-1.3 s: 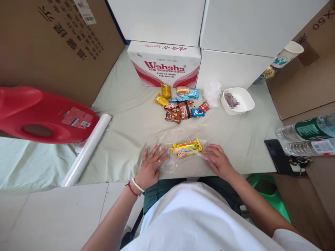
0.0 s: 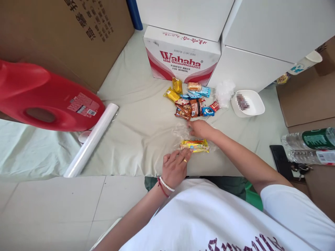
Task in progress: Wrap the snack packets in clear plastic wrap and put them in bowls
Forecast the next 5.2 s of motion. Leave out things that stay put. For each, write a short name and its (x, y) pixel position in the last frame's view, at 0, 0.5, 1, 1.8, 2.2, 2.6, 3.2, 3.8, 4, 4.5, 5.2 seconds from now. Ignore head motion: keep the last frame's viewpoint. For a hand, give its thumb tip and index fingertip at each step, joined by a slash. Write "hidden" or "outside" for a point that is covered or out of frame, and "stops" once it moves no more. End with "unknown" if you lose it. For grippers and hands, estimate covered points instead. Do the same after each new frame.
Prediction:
yellow snack packet bundle: (194, 146) (194, 147) (191, 144) (193, 142) (197, 142) (196, 142) (196, 142) (193, 143) (192, 141) (190, 146) (254, 95)
clear plastic wrap sheet: (192, 141) (191, 140) (193, 144) (196, 143) (201, 143) (201, 143) (197, 142) (193, 143) (192, 141) (190, 146) (254, 95)
left hand: (184, 162)/(191, 152) (177, 139)/(172, 127) (170, 141)/(170, 142) (178, 152)/(169, 136) (193, 151)/(197, 148) (193, 157)/(199, 146) (195, 155)/(201, 146) (182, 154)/(187, 144) (174, 149)/(173, 140) (195, 148)/(189, 142) (157, 154)/(158, 150)
right hand: (191, 132)/(188, 128) (191, 132)/(189, 133) (193, 152)/(183, 150) (198, 158)/(187, 152) (196, 158)/(187, 154) (205, 154)/(198, 151) (208, 142)/(205, 142) (192, 153)/(188, 141) (196, 147)/(189, 142) (195, 150)/(193, 140) (255, 100)/(259, 94)

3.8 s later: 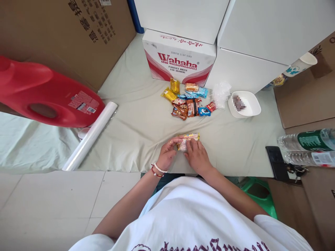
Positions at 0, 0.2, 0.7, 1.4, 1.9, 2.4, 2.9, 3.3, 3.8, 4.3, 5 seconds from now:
yellow snack packet bundle: (188, 142) (187, 140) (184, 144) (251, 96) (247, 101) (244, 106) stops
clear plastic wrap sheet: (188, 142) (187, 140) (184, 144) (251, 96) (247, 101) (244, 106) stops
clear plastic wrap sheet: hidden hidden hidden hidden hidden (225, 104) (207, 157) (204, 152) (211, 161) (207, 163) (193, 152)
left hand: (176, 152)/(181, 142) (169, 147)/(168, 138) (189, 147)/(184, 141) (152, 152)/(154, 147) (152, 152)/(154, 149) (151, 155)/(155, 151) (204, 150)/(198, 148) (197, 148)/(189, 148) (204, 167)/(196, 165) (206, 166)/(200, 158) (172, 143)/(168, 143)
right hand: (187, 152)/(183, 140) (191, 146)/(184, 140) (188, 148)/(188, 139) (251, 101)/(255, 95) (242, 92)/(240, 92) (230, 105)/(230, 104) (208, 158)/(208, 154) (221, 154)/(215, 150) (216, 158)/(214, 158) (213, 160)/(213, 158) (219, 153)/(218, 152)

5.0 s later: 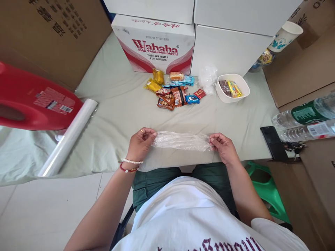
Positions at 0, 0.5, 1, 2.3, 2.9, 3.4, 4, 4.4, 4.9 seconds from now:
clear plastic wrap sheet: (183, 141) (174, 141) (173, 146) (173, 142) (172, 141) (174, 143) (176, 142) (175, 140) (175, 140)
orange snack packet with black stripe: (180, 96) (180, 96) (180, 96) (180, 96) (180, 96) (180, 96) (183, 98) (170, 97) (165, 94)
left hand: (158, 133)/(154, 135) (150, 136)/(149, 148) (172, 145)/(171, 149) (162, 140)/(160, 127) stops
right hand: (210, 138)/(210, 138) (197, 164)/(190, 164) (191, 158)/(187, 158) (200, 130)/(199, 135) (188, 147)/(183, 139) (210, 143)/(205, 146) (183, 100)/(187, 97) (170, 98)/(170, 95) (161, 99)/(170, 97)

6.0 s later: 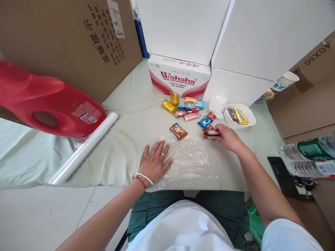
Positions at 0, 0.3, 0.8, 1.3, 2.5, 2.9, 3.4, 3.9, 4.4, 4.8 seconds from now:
orange snack packet with black stripe: (211, 132) (222, 142) (220, 150) (221, 156) (182, 158) (180, 156) (178, 159) stops
left hand: (171, 159)/(170, 145) (171, 158)/(170, 144) (171, 158)/(170, 145) (171, 158)/(170, 145) (169, 157)/(171, 145) (168, 157)/(171, 145) (168, 157)/(171, 145) (155, 160)/(151, 145) (153, 186)/(163, 173) (156, 169)/(160, 170)
right hand: (213, 136)/(212, 133) (227, 145)/(222, 134) (219, 152)/(221, 143) (221, 159)/(221, 148) (179, 156)/(177, 156) (180, 164)/(176, 150) (180, 165)/(175, 154) (182, 168)/(179, 152) (198, 188)/(192, 185) (196, 160)/(191, 163)

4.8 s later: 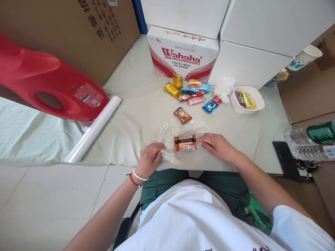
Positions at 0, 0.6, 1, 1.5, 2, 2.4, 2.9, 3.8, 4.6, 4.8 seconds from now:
clear plastic wrap sheet: (183, 143) (179, 136) (180, 136) (180, 136) (180, 137) (183, 135) (187, 138) (178, 137) (178, 140) (174, 139)
left hand: (162, 150)/(165, 152) (165, 145)/(164, 144) (143, 138)/(144, 141) (164, 132)/(158, 139) unknown
right hand: (201, 143)/(196, 145) (193, 128)/(192, 128) (182, 139)/(179, 134) (182, 140)/(179, 136) (181, 139)/(178, 135) (183, 138)/(177, 135) (189, 126)/(191, 119) (186, 149)/(178, 145) (185, 150)/(178, 156) (185, 150)/(178, 157)

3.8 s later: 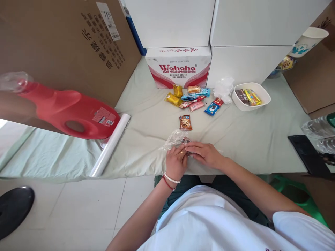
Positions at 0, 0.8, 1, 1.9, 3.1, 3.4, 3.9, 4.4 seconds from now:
clear plastic wrap sheet: (183, 144) (184, 147) (180, 146) (184, 147) (196, 144) (199, 146) (200, 147) (203, 145)
orange snack packet with black stripe: (187, 146) (188, 147) (188, 147) (188, 148) (196, 143) (197, 144) (199, 145) (202, 145)
left hand: (185, 153)/(190, 150) (173, 143)/(175, 144) (159, 146)/(157, 150) (181, 146)/(175, 145) (193, 146)/(195, 143) (198, 148)/(199, 145) (201, 150)/(194, 142) (207, 164)/(215, 156)
right hand: (192, 154)/(184, 151) (192, 156)/(186, 163) (192, 156)/(186, 163) (191, 156)/(183, 159) (199, 151)/(194, 142) (205, 152)/(206, 143) (207, 151)/(208, 152) (210, 147)/(206, 144)

